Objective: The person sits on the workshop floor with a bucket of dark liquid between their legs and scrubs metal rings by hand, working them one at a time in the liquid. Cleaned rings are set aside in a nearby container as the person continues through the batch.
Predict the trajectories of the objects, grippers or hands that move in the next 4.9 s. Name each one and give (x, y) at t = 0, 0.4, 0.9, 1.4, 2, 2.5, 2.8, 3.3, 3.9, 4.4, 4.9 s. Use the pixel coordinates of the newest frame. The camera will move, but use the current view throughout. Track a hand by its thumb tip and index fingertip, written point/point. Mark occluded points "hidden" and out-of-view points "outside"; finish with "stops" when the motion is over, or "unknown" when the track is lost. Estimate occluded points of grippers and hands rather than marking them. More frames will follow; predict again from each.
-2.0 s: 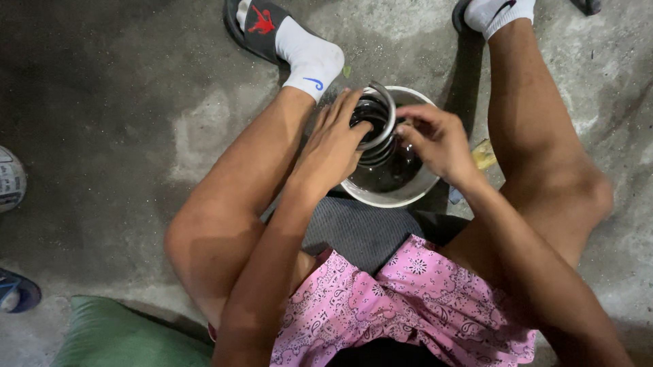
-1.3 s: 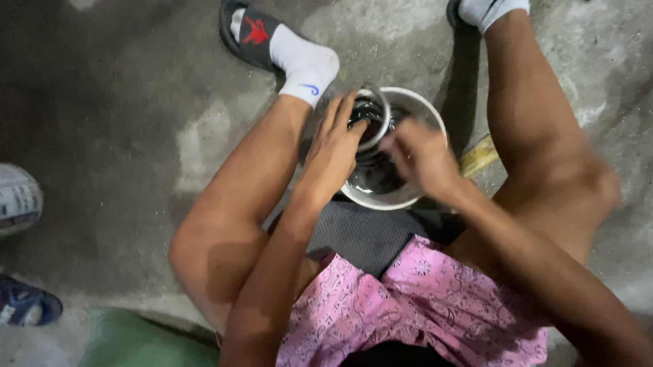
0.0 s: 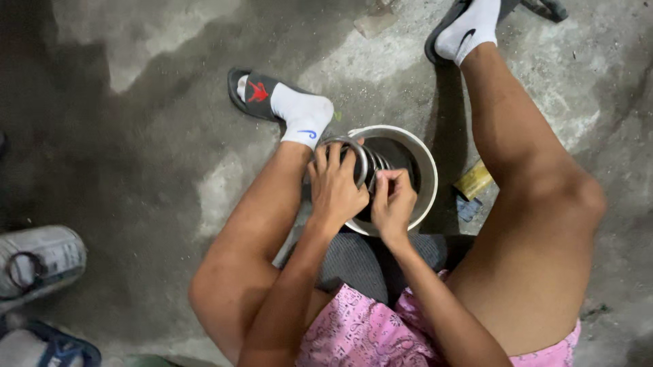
small dark scrubbing pad: hidden hidden hidden hidden hidden hidden hidden hidden (371, 150) (373, 160) (376, 171)
left hand: (362, 184)/(358, 141) (360, 184)/(355, 142) (356, 185)/(357, 140) (352, 183)/(355, 142) (353, 182)/(353, 141) (356, 180)/(352, 144) (360, 183)/(351, 138) (344, 190)/(359, 139) (365, 182)/(361, 134) stops
right hand: (381, 170)/(381, 174) (377, 164)/(377, 161) (369, 151)/(370, 154) (370, 150)/(371, 150) (373, 163)/(370, 161) (372, 169)/(375, 172) (378, 212)/(376, 209) (375, 217)/(365, 214) (377, 162)/(378, 151) (376, 164)/(374, 152) (374, 185)/(377, 168)

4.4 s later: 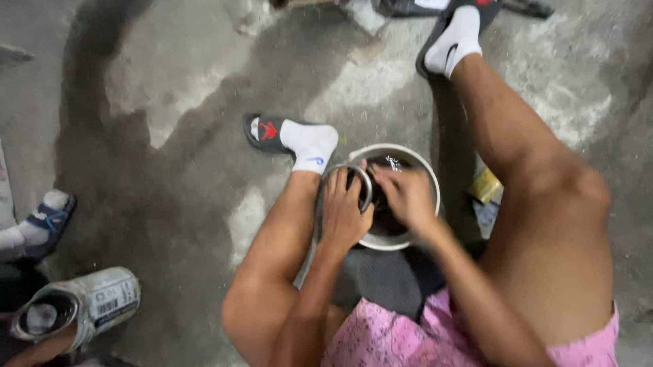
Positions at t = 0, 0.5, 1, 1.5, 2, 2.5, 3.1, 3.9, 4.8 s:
small dark scrubbing pad: (377, 177) (379, 187) (378, 192) hidden hidden hidden (376, 172) hidden hidden
left hand: (371, 206)/(361, 162) (372, 201)/(358, 160) (368, 200)/(356, 162) (367, 195)/(353, 160) (364, 196)/(355, 163) (368, 199)/(355, 161) (360, 204)/(358, 164) (361, 205)/(356, 165) (365, 206)/(358, 196)
right hand: (380, 180)/(377, 169) (380, 200)/(380, 184) (379, 207)/(380, 190) (378, 216)/(380, 196) (374, 207)/(372, 197) (382, 212)/(378, 203) (382, 171)/(380, 179) (375, 206)/(377, 210) (384, 231)/(372, 227)

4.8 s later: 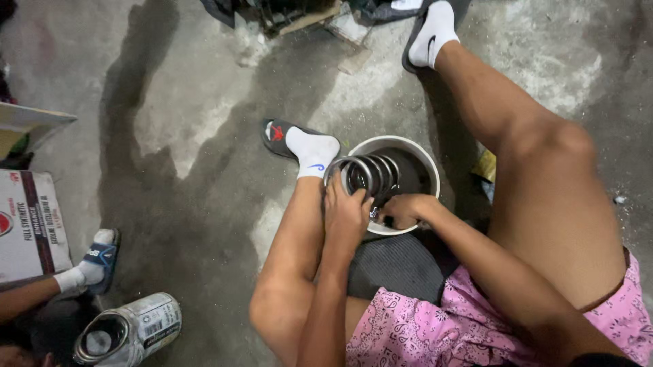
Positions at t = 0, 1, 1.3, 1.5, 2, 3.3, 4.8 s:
metal coil spring: (364, 176) (366, 175) (370, 173) (374, 176) (374, 184) (379, 189) (382, 187)
left hand: (371, 200)/(364, 191) (393, 184)/(388, 183) (400, 189)/(394, 176) (403, 195)/(397, 178) (405, 204)/(399, 183) (346, 183)/(354, 167) (366, 188)/(353, 160)
right hand: (398, 225)/(387, 224) (390, 208)/(399, 200) (387, 217)/(391, 199) (393, 223)/(391, 201) (391, 231)/(390, 211) stops

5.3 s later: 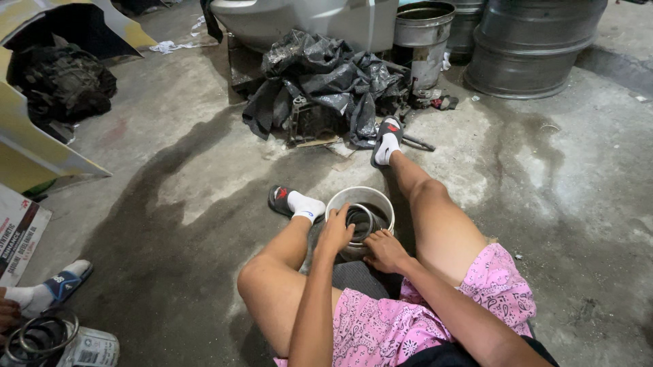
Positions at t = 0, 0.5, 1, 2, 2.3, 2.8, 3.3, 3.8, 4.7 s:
left hand: (356, 222)/(349, 195) (356, 221)/(357, 197) (360, 226)/(361, 200) (362, 226)/(363, 199) (362, 227)/(362, 200) (363, 227)/(363, 198) (364, 227)/(364, 198) (364, 226)/(364, 197) (373, 228)/(369, 221)

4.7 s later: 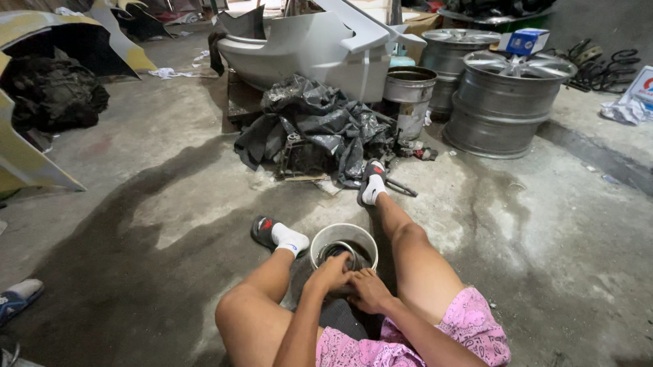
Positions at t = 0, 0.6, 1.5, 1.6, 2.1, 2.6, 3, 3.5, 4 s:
left hand: (357, 268)/(353, 260) (355, 277)/(352, 267) (353, 279)/(351, 272) (353, 280)/(352, 269) (352, 280)/(350, 271) (349, 273)/(349, 268) (346, 272)/(349, 263) (343, 267)/(346, 259) (342, 257)/(344, 250)
right hand: (344, 300)/(343, 279) (345, 299)/(344, 281) (346, 299)/(347, 281) (346, 300)/(346, 281) (346, 299)/(347, 281) (348, 300)/(345, 277) (348, 300)/(344, 278) (347, 296)/(342, 277) (357, 256)/(353, 252)

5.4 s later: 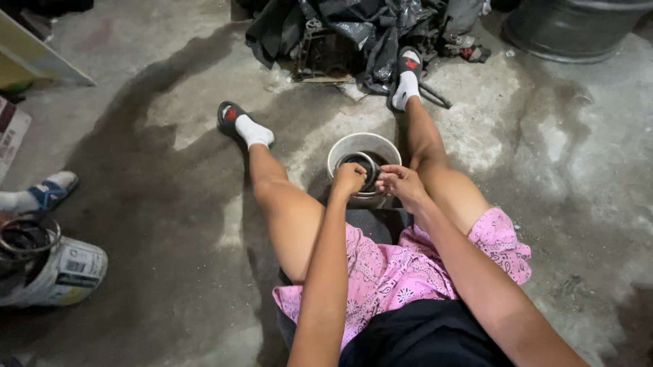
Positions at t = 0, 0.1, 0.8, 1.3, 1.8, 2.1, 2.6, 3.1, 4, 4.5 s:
left hand: (372, 170)/(371, 167) (374, 170)/(374, 165) (376, 175)/(371, 171) (376, 176)/(372, 168) (377, 178)/(373, 170) (377, 178)/(374, 169) (376, 178)/(374, 169) (375, 177)/(373, 169) (376, 183)/(383, 177) (377, 184)/(383, 178)
right hand: (374, 167)/(371, 159) (373, 168)/(370, 161) (374, 172)/(366, 165) (372, 171)/(368, 169) (373, 169)/(374, 170) (372, 170)/(372, 171) (370, 170)/(370, 170) (370, 172)/(368, 166) (375, 173)/(372, 174) (374, 172)/(374, 165)

